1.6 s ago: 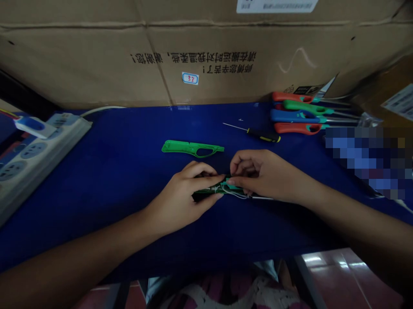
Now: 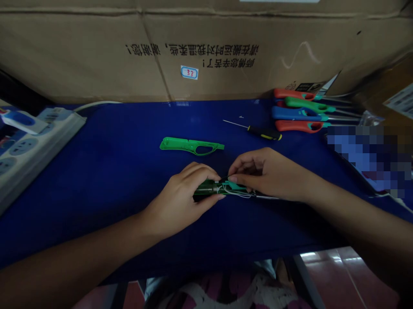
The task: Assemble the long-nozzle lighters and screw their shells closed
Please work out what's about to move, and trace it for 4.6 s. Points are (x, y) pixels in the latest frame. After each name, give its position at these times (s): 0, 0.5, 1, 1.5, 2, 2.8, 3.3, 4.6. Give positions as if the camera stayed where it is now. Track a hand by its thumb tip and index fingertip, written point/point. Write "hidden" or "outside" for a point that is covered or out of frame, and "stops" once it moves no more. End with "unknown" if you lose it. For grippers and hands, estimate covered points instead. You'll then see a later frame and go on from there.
left hand: (221, 193)/(222, 183) (221, 193)/(220, 183) (222, 195)/(226, 185) (220, 195)/(234, 175) (219, 196)/(235, 179) (218, 194)/(233, 179) (218, 194)/(233, 179) (215, 196)/(229, 191)
right hand: (228, 181)/(230, 181) (227, 182)/(228, 185) (229, 180)/(230, 181) (244, 187)/(241, 188) (246, 189)/(249, 195) (250, 189)/(247, 192) (249, 186)/(248, 195) (260, 170)/(253, 170)

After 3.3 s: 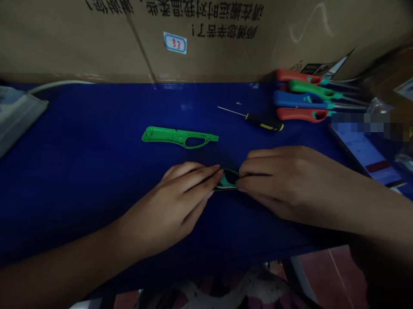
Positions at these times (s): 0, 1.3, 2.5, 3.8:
green long-nozzle lighter body: (230, 180) (232, 180) (229, 179) (218, 178)
left hand: (210, 194)/(228, 176) (207, 196)/(223, 191) (186, 178)/(196, 170) (183, 190)/(190, 173)
right hand: (246, 185)/(244, 194) (260, 167)/(250, 167) (254, 184)/(250, 186) (207, 195)/(190, 183)

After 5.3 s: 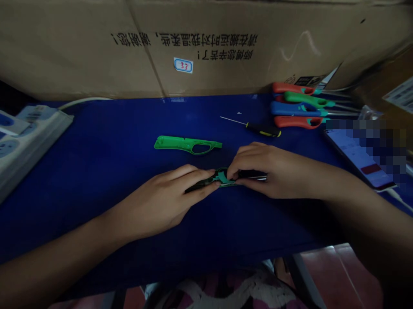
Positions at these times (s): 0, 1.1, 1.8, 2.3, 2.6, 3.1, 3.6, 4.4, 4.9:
green lighter shell cover: (187, 144) (187, 144) (187, 144) (186, 146) (191, 136) (209, 173) (207, 178) (207, 181) (206, 177)
left hand: (188, 191)/(220, 186) (192, 192)/(219, 186) (183, 184)/(199, 180) (173, 154)/(178, 135) (172, 152)/(178, 145) (191, 172)/(204, 165) (192, 189)/(201, 176) (191, 193)/(200, 177) (191, 188)/(197, 173)
right hand: (240, 180)/(231, 185) (242, 178)/(234, 180) (248, 179)/(252, 180) (235, 152)/(232, 148) (230, 153)/(224, 117) (226, 183)/(217, 161) (221, 187)/(213, 173) (223, 191)/(213, 173) (225, 184)/(213, 171)

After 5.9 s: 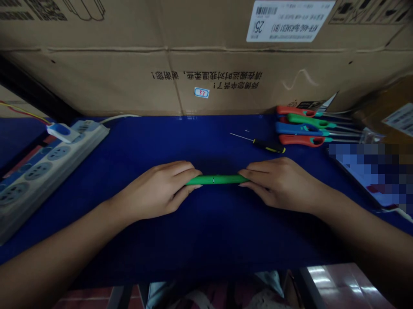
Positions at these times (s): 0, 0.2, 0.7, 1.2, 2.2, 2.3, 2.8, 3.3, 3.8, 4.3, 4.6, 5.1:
green long-nozzle lighter body: (231, 180) (229, 181) (233, 186) (235, 182) (239, 180) (238, 180) (233, 178) (230, 178) (229, 186) (223, 194) (225, 179) (228, 175)
green lighter shell cover: (217, 179) (214, 179) (217, 186) (220, 182) (223, 182) (223, 182) (214, 177) (213, 177) (218, 186) (218, 194) (212, 180) (214, 176)
left hand: (197, 186)/(204, 178) (205, 188)/(207, 178) (216, 184)/(211, 195) (209, 192)/(221, 178) (210, 197)/(226, 179) (210, 199)/(225, 182) (206, 185)/(212, 171) (206, 185)/(212, 174) (215, 196)/(220, 178) (223, 198)/(216, 195) (210, 188)/(215, 170) (198, 185)/(207, 172)
right hand: (243, 182)/(239, 180) (241, 184)/(234, 180) (232, 198)/(219, 176) (234, 190)/(220, 176) (236, 187)/(223, 176) (236, 189)/(223, 176) (236, 185)/(232, 176) (236, 185)/(238, 181) (233, 188)/(241, 190) (227, 194)/(231, 198) (232, 183)/(238, 188) (262, 144)/(266, 143)

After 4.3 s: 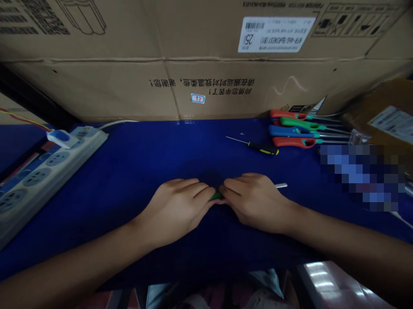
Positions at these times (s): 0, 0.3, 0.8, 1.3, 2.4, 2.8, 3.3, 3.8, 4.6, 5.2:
green long-nozzle lighter body: (219, 196) (221, 181) (224, 177) (226, 182) (238, 188) stops
green lighter shell cover: (215, 196) (209, 182) (210, 178) (211, 183) (222, 187) stops
black and yellow screwdriver: (255, 146) (255, 146) (256, 145) (257, 136) (275, 127) (273, 127) (253, 141) (235, 154) (242, 170) (239, 169)
tiny metal screw: (241, 134) (241, 134) (241, 134) (241, 134) (241, 134) (240, 139) (212, 159) (197, 181) (199, 179) (199, 177)
left hand: (219, 199)/(213, 197) (207, 190)/(212, 173) (195, 187)/(204, 174) (194, 177)/(203, 168) (206, 198)/(217, 182) (205, 195)/(216, 182) (201, 177)/(206, 155) (200, 184)/(207, 184) (198, 178)/(206, 178) (198, 178)/(206, 178)
right hand: (223, 195)/(227, 199) (228, 185)/(234, 189) (257, 146)/(260, 145) (263, 139)/(262, 135) (270, 119)/(269, 121) (276, 116)/(273, 122) (275, 117)/(262, 132) (251, 124)/(240, 144) (271, 157)/(254, 156) (263, 159)/(249, 158)

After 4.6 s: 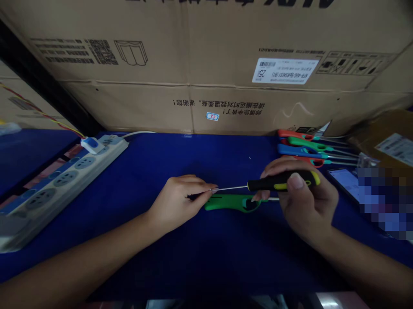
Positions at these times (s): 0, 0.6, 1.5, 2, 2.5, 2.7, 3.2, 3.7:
green long-nozzle lighter body: (247, 203) (247, 203) (251, 203) (264, 210) stops
green lighter shell cover: (233, 202) (233, 202) (237, 203) (249, 210) stops
black and yellow screwdriver: (261, 185) (258, 184) (275, 168) (265, 192) (257, 192) (253, 191) (232, 191) (250, 198)
tiny metal screw: (214, 191) (213, 189) (229, 193) (228, 212) (229, 210) hidden hidden hidden
left hand: (213, 190)/(221, 190) (213, 190)/(221, 190) (218, 213)/(222, 197) (234, 225)/(235, 205) (234, 225)/(234, 205) (234, 225)/(234, 205) stops
right hand: (289, 175)/(273, 173) (282, 176)/(269, 175) (303, 143)/(283, 150) (274, 192)/(271, 174) (260, 194)/(259, 173) (254, 201)/(261, 157) (238, 195)/(217, 166) (236, 199)/(230, 177)

